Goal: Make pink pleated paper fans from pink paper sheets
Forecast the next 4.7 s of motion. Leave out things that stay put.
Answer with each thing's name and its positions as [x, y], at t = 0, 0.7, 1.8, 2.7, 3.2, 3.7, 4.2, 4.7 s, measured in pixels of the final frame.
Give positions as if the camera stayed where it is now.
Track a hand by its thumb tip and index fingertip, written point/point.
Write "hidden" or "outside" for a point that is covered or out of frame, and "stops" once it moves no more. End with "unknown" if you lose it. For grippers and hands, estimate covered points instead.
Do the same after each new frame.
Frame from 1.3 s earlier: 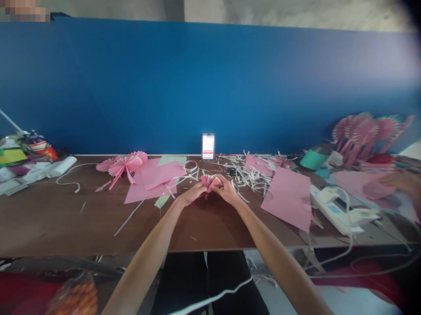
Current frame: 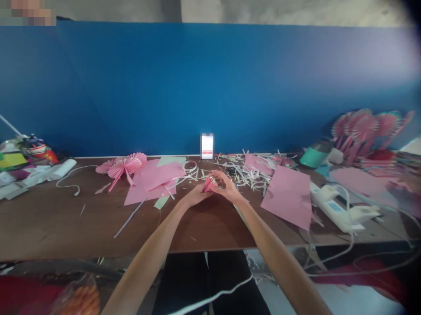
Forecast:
left hand: [215, 192]/[214, 190] [213, 190]/[215, 185] [214, 192]/[212, 195] [211, 189]/[214, 186] [204, 188]/[210, 186] [208, 188]/[213, 185] [203, 187]/[210, 184] [203, 189]/[210, 188]
right hand: [212, 189]/[212, 172] [216, 184]/[214, 174] [215, 187]/[213, 174] [214, 184]/[214, 183] [213, 186]/[210, 178] [215, 189]/[212, 182] [216, 185]/[213, 181] [217, 187]/[214, 188]

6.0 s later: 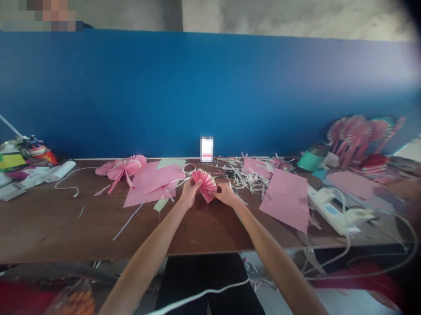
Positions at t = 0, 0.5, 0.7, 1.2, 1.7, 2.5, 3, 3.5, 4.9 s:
left hand: [202, 180]/[202, 177] [208, 185]/[209, 181] [204, 180]/[206, 179] [197, 177]/[199, 177] [195, 178]/[196, 178] [210, 188]/[210, 181] [211, 187]/[208, 177] [210, 187]/[208, 180] [201, 186]/[204, 187]
right hand: [209, 192]/[209, 190] [213, 184]/[212, 181] [213, 184]/[214, 184] [215, 182]/[215, 181] [210, 188]/[214, 186] [221, 180]/[223, 179] [212, 187]/[214, 178] [215, 187]/[212, 182] [218, 180]/[220, 175]

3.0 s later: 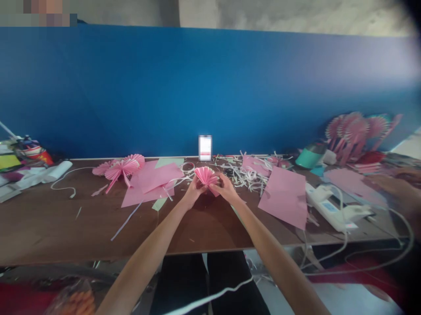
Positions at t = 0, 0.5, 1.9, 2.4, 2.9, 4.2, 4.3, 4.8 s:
pink pleated paper fan: [207, 179] [204, 176] [209, 179] [212, 193] [210, 191] [210, 188] stops
left hand: [209, 186]/[207, 175] [209, 186]/[206, 179] [199, 185]/[203, 185] [207, 188]/[208, 178] [205, 182]/[202, 186] [202, 179]/[197, 185] [200, 178]/[196, 185] [197, 177]/[193, 185]
right hand: [211, 186]/[212, 177] [213, 185]/[210, 181] [216, 179]/[218, 174] [214, 188]/[216, 188] [216, 180]/[219, 187] [218, 178]/[219, 183] [219, 177]/[221, 183] [222, 177]/[223, 182]

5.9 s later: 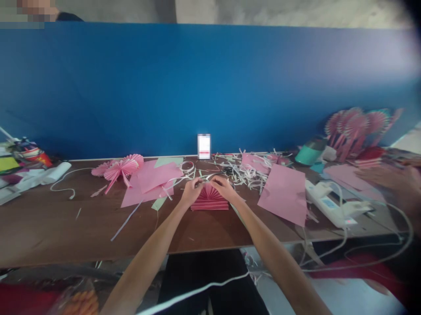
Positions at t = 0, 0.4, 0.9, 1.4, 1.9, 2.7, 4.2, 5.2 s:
pink pleated paper fan: [209, 198] [211, 200] [209, 195] [212, 186] [204, 180] [208, 178] [206, 180] [205, 176]
left hand: [202, 184]/[204, 184] [204, 187]/[207, 187] [200, 179]/[203, 179] [202, 179]/[199, 174] [194, 176]/[190, 172] [205, 187]/[206, 183] [201, 184]/[203, 180] [200, 184]/[204, 180]
right hand: [212, 182]/[213, 186] [213, 188]/[214, 190] [212, 180]/[212, 181] [223, 173]/[223, 171] [210, 187]/[210, 180] [216, 185]/[213, 185] stops

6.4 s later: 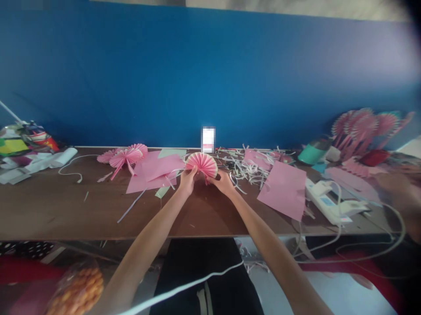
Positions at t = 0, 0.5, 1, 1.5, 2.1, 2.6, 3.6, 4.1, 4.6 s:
pink pleated paper fan: [201, 165] [204, 164] [209, 165] [210, 165] [206, 167] [210, 168] [205, 170] [208, 174] [208, 174]
pink paper sheet: [284, 190] [284, 190] [284, 190] [284, 190] [284, 190] [284, 190] [284, 190] [279, 187] [270, 186]
left hand: [197, 167]/[197, 169] [199, 168]/[197, 168] [203, 170]/[203, 169] [205, 171]/[204, 167] [205, 171]/[204, 170] [208, 173]/[209, 172] [200, 172]/[191, 163] [202, 174]/[206, 171] [203, 175]/[208, 174]
right hand: [209, 178]/[209, 173] [213, 174]/[212, 170] [216, 171]/[216, 170] [212, 175]/[213, 171] [214, 173]/[211, 170] [214, 173]/[216, 168] [252, 165]/[256, 159] [290, 181]/[309, 175] [288, 181]/[300, 172]

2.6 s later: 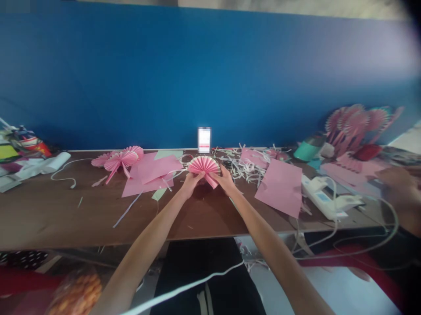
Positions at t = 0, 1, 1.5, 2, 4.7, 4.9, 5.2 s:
pink pleated paper fan: [205, 169] [200, 170] [204, 175] [203, 174] [198, 177] stops
pink paper sheet: [280, 186] [280, 186] [276, 185] [268, 185] [186, 159] [186, 161] [173, 158]
dark-handled scissors: hidden [227, 165] [227, 165] [227, 165] [232, 161] [223, 164] [216, 172]
left hand: [205, 173]/[206, 173] [197, 172]/[188, 164] [199, 175]/[203, 172] [200, 176]/[205, 174] [191, 166]/[191, 165] [186, 164]/[184, 162] [171, 163]/[169, 163]
right hand: [210, 173]/[213, 168] [248, 164]/[253, 158] [287, 179]/[305, 172] [285, 179]/[297, 169] [229, 161]/[232, 158] [220, 164]/[220, 161] [212, 173]/[211, 169]

